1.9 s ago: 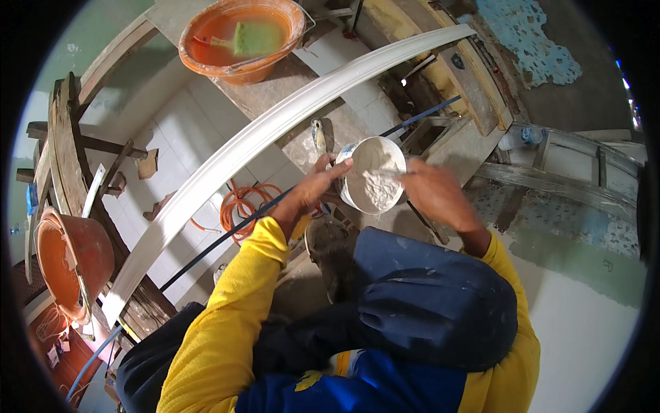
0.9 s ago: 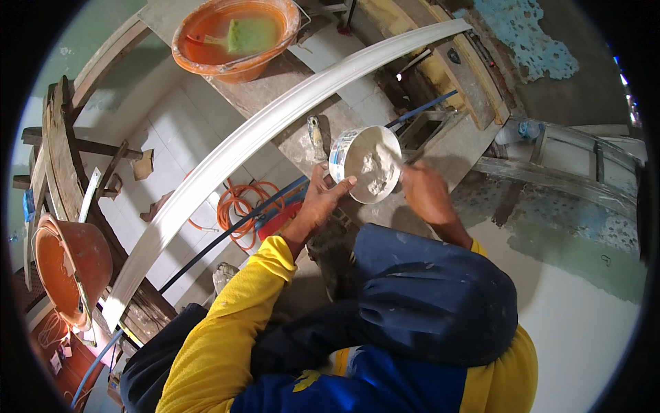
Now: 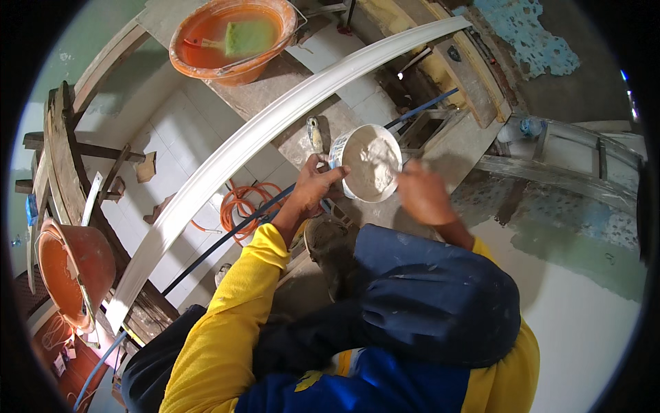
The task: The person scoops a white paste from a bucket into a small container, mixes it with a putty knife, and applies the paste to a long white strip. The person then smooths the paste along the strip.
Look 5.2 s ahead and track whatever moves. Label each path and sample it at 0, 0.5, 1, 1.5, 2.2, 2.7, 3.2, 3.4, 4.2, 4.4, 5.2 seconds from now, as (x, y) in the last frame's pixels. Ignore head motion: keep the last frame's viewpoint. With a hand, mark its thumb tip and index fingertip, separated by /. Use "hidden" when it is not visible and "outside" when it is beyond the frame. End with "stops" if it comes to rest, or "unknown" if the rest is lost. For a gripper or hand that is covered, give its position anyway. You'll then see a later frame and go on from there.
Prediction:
paste-covered putty knife: (389, 168) (382, 173) (389, 166) (391, 129) (391, 170) (378, 182) (376, 175) (385, 161) (401, 160) (390, 190) (394, 158)
right hand: (399, 184)/(394, 174) (395, 181)/(390, 175) (395, 182)/(388, 173) (409, 140)/(401, 133) (404, 177)/(401, 173) (388, 193)/(383, 189) (394, 188)/(383, 180) (396, 182)/(387, 173) (418, 171)/(414, 165) (401, 199)/(398, 193) (404, 176)/(398, 170)

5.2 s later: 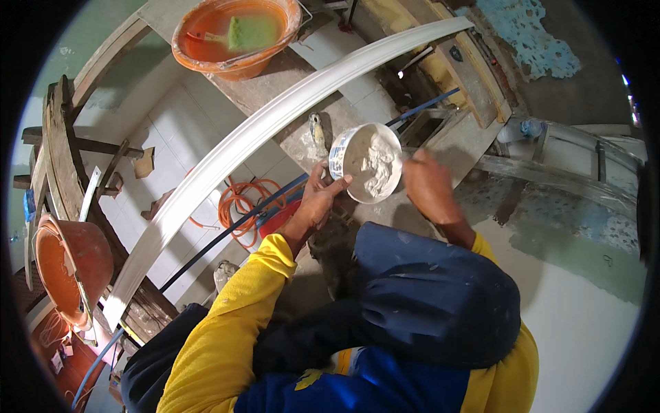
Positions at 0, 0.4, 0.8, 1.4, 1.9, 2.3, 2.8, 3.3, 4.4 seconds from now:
paste-covered putty knife: (397, 157) (377, 175) (398, 157) (402, 145) (387, 174) (384, 164) (378, 177) (381, 174) (390, 179)
right hand: (406, 175)/(400, 169) (387, 191)/(380, 183) (404, 174)/(399, 171) (417, 153)/(413, 151) (399, 179)/(398, 178) (395, 180)/(392, 175) (395, 187)/(390, 182) (394, 189)/(389, 182) (402, 189)/(398, 183)

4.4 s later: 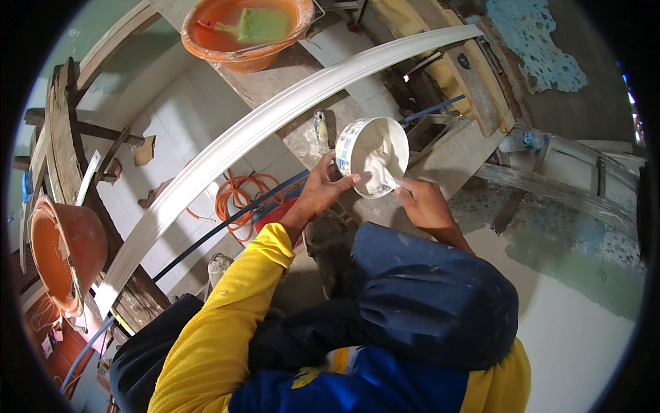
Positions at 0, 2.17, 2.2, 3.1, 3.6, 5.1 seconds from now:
small white plastic container: (373, 156) (374, 173) stops
paste-covered putty knife: (389, 179) (391, 185) (390, 187) (394, 195) stops
long white molding strip: (252, 128) (252, 128) (252, 128) (310, 93) (310, 102) (232, 30)
left hand: (358, 176)/(346, 152) (346, 174)/(344, 162) (348, 176)/(345, 162) (150, 229)/(165, 216) (134, 257)/(139, 229) (75, 250)/(76, 224)
right hand: (401, 190)/(397, 184) (399, 206)/(394, 188) (399, 208)/(393, 190) (394, 48)/(406, 55) (441, 44)/(420, 44) outside

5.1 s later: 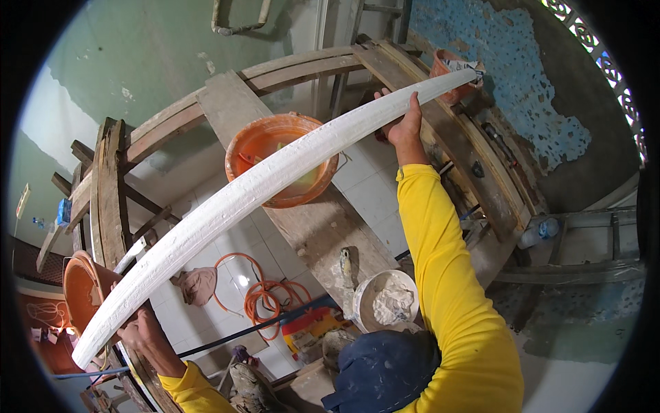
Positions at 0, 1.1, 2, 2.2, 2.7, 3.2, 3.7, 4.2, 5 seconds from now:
small white plastic container: (387, 301) (387, 301) (384, 302) (382, 301) (343, 253) (341, 253) (343, 253) (341, 259) (341, 259)
paste-covered putty knife: (405, 319) (405, 319) (405, 319) (405, 319) (405, 319) (365, 270) (363, 264) (395, 254) (169, 331)
long white molding strip: (266, 179) (175, 251) (239, 192) stops
scraper with yellow-black handle: (346, 266) (346, 266) (346, 266) (337, 265) (279, 243) (288, 216) (294, 214) (294, 214) hidden
left hand: (109, 309)/(112, 288) (134, 317)/(146, 281) (348, 273)/(329, 263) (342, 272)/(325, 256) (285, 238)/(271, 234) (282, 220)/(285, 221) (300, 260)/(313, 267) (229, 363)/(228, 365) (87, 373)/(95, 366)
right hand: (418, 92)/(399, 90) (424, 199)/(416, 186) (424, 296)/(411, 301) (420, 299)/(407, 302) (375, 272)/(369, 260) (365, 279)/(372, 271) (373, 267)/(374, 267) (401, 252)/(394, 255) (196, 333)/(208, 328)

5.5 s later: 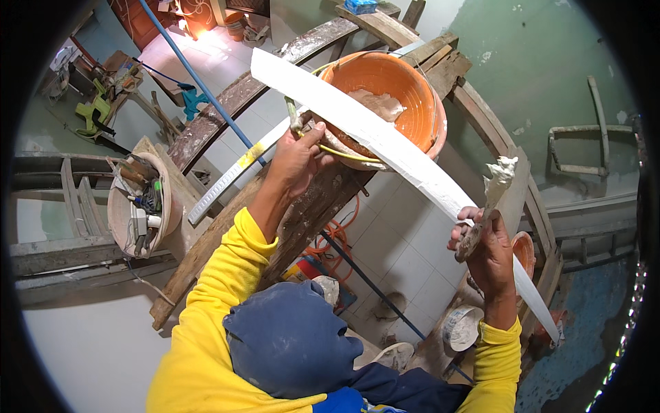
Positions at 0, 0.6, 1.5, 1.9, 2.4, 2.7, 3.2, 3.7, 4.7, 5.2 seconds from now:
paste-covered putty knife: (489, 201) (460, 228) (317, 61) (195, 53) (199, 57) (207, 62) (255, 75) (195, 59) (247, 67) (225, 77)
long white molding strip: (454, 201) (423, 241) (357, 184) (339, 159) (341, 152) (344, 156) (345, 159) (345, 148) (348, 160) (350, 159)
orange bucket with yellow handle: (379, 109) (348, 149) (323, 156) stops
left hand: (321, 121)/(323, 119) (264, 181)/(270, 172) (209, 122)/(213, 109) (202, 114)/(209, 100) (209, 111)/(216, 94) (204, 110)/(213, 94) (207, 114)/(214, 97) (212, 115)/(218, 96) stops
right hand: (488, 222)/(476, 214) (462, 245)/(448, 236) (359, 85)/(342, 87) (226, 68)/(223, 72) (234, 80)/(225, 74) (253, 83)/(241, 74) (304, 87)/(291, 77) (230, 77)/(223, 69) (301, 67)/(295, 61) (259, 76)/(267, 93)

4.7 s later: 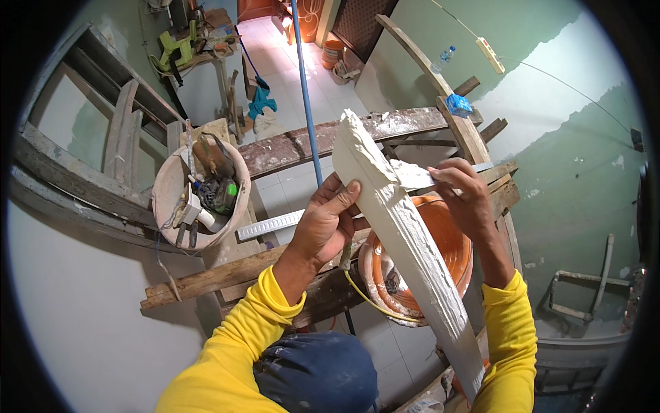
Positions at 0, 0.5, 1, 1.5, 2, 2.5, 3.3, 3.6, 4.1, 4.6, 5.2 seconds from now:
paste-covered putty knife: (423, 179) (397, 168) (423, 150) (456, 209) (452, 171) (406, 168) (420, 212) (454, 200) (454, 206) (418, 206) (421, 214)
long white molding strip: (421, 266) (425, 268) (426, 268) (427, 272) (425, 272) (425, 274) (426, 275) (427, 274) (427, 273) (430, 273) (431, 278)
right hand: (434, 182)/(433, 175) (405, 172)/(399, 187) (426, 169)/(425, 162) (448, 222)/(452, 215) (475, 191)/(470, 174) (444, 166)/(427, 158) (427, 222)/(428, 214) (457, 214)/(448, 211) (460, 230)/(455, 222) (424, 225)/(433, 220) (439, 230)/(442, 224)

